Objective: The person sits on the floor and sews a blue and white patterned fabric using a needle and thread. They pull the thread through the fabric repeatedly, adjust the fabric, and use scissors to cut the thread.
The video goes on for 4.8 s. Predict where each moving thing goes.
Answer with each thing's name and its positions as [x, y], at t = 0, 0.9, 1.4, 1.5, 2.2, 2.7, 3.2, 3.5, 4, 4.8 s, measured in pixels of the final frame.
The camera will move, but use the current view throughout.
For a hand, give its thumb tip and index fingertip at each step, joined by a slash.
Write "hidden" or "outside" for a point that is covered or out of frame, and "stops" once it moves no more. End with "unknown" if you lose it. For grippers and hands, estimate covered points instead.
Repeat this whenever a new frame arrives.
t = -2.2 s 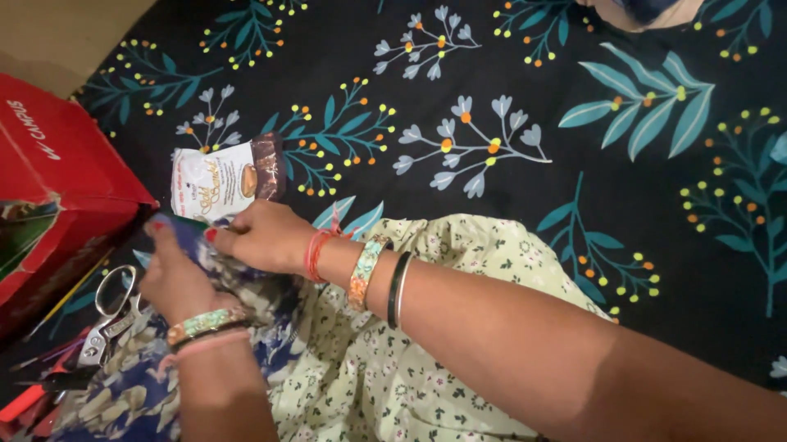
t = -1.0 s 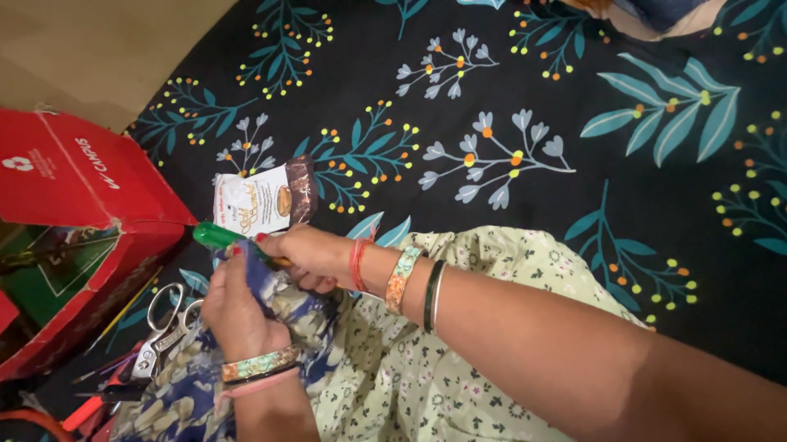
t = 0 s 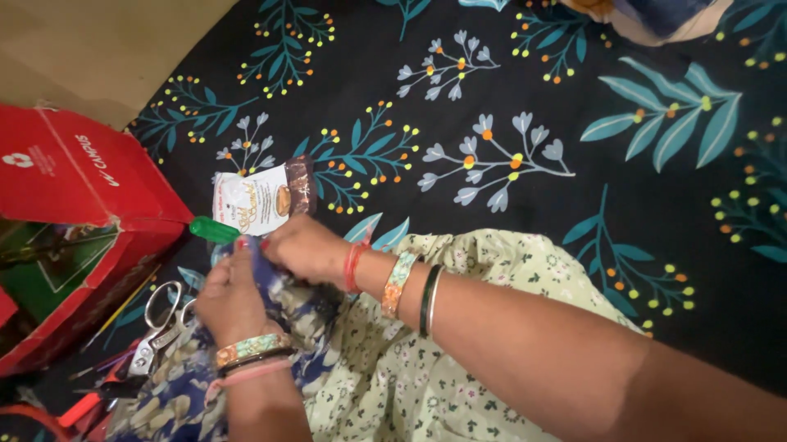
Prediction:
green-handled screwdriver: [221, 232] [197, 246] [208, 238] [213, 235] [126, 256] hidden hidden hidden hidden hidden
blue and white floral fabric: [215, 368] [206, 380] [273, 341] [251, 335] [251, 335] [251, 335] [251, 335] [251, 335] [251, 335] [221, 359]
left hand: [244, 244]/[252, 245] [216, 238]/[251, 256] [205, 260]/[213, 287] [204, 268]/[193, 281] [197, 296]/[194, 277] [46, 266]/[48, 272] [80, 226]/[80, 229] [91, 225]/[83, 231] [162, 323]/[155, 324] [284, 322]/[274, 319]
right hand: [264, 249]/[271, 265] [262, 262]/[275, 283] [255, 254]/[238, 269] [254, 252]/[261, 266] [240, 273]/[220, 266] [229, 281]/[213, 266] [231, 261]/[219, 256] [227, 254]/[221, 263] [229, 264]/[229, 278] [262, 305]/[262, 304]

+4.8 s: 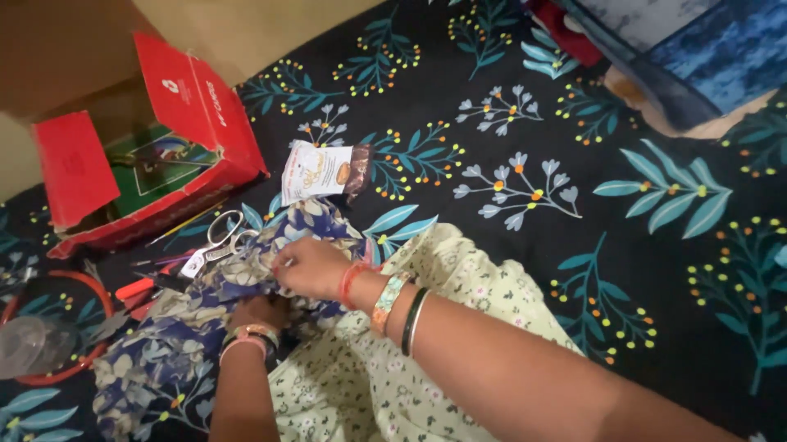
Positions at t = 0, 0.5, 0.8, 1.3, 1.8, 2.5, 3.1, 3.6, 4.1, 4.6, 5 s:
blue and white floral fabric: [228, 307] [206, 308] [188, 301] [205, 294] stops
black screwdriver handle: [172, 282] [172, 282] [172, 282] [172, 282] [155, 285] [234, 261] [261, 249] [200, 306] [208, 265] [208, 264] [208, 246]
metal screwdriver shaft: [143, 274] [143, 274] [143, 274] [143, 274] [153, 256] [252, 218] [271, 227] [337, 158] [261, 220] [237, 219] [255, 209]
left hand: [287, 295]/[279, 290] [286, 317]/[266, 324] [283, 309]/[262, 319] [186, 302]/[155, 284] [172, 291]/[172, 311] [255, 274]/[240, 274] [265, 260]/[279, 255] [228, 276]/[242, 271] [218, 263]/[227, 257] [246, 262]/[242, 255] [230, 270]/[228, 243]
right hand: [278, 272]/[277, 271] [283, 255]/[279, 252] [280, 258]/[276, 255] [259, 255]/[254, 255] [260, 267]/[256, 265] [271, 229]/[262, 233] [297, 210]/[291, 222] [355, 142]/[362, 134] [282, 193]/[267, 194] [252, 239]/[241, 234] [277, 225]/[271, 234]

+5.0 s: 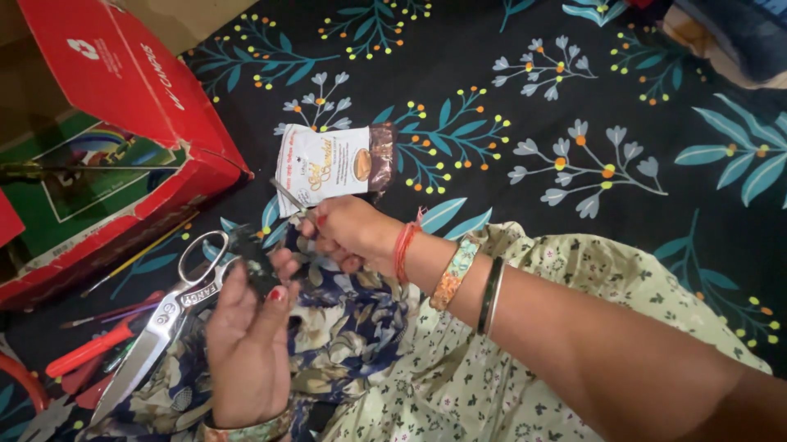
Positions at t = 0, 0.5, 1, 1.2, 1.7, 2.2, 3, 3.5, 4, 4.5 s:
blue and white floral fabric: [307, 338] [307, 338] [294, 325] [290, 331] [310, 331] [317, 325] [323, 289] [322, 229] [301, 309] [271, 312]
black screwdriver handle: [255, 262] [275, 268] [277, 232] [280, 243] [308, 267] [308, 277] hidden hidden hidden hidden
metal screwdriver shaft: [296, 204] [265, 215] [258, 199] [258, 210] hidden hidden hidden hidden hidden hidden
left hand: [279, 291]/[266, 253] [285, 278]/[288, 264] [253, 294]/[225, 286] [244, 300]/[244, 299] [280, 274]/[273, 272] [279, 297]/[277, 291] [254, 262]/[235, 250] [243, 261]/[256, 278] [228, 270]/[251, 290] [212, 269]/[246, 283]
right hand: [314, 223]/[305, 236] [271, 253]/[275, 263] [279, 259]/[285, 236] [282, 266]/[286, 240] [324, 283]/[295, 259] [326, 286]/[294, 273] [276, 235]/[285, 263] [252, 265]/[299, 299] [246, 268]/[272, 292] [246, 265]/[284, 303]

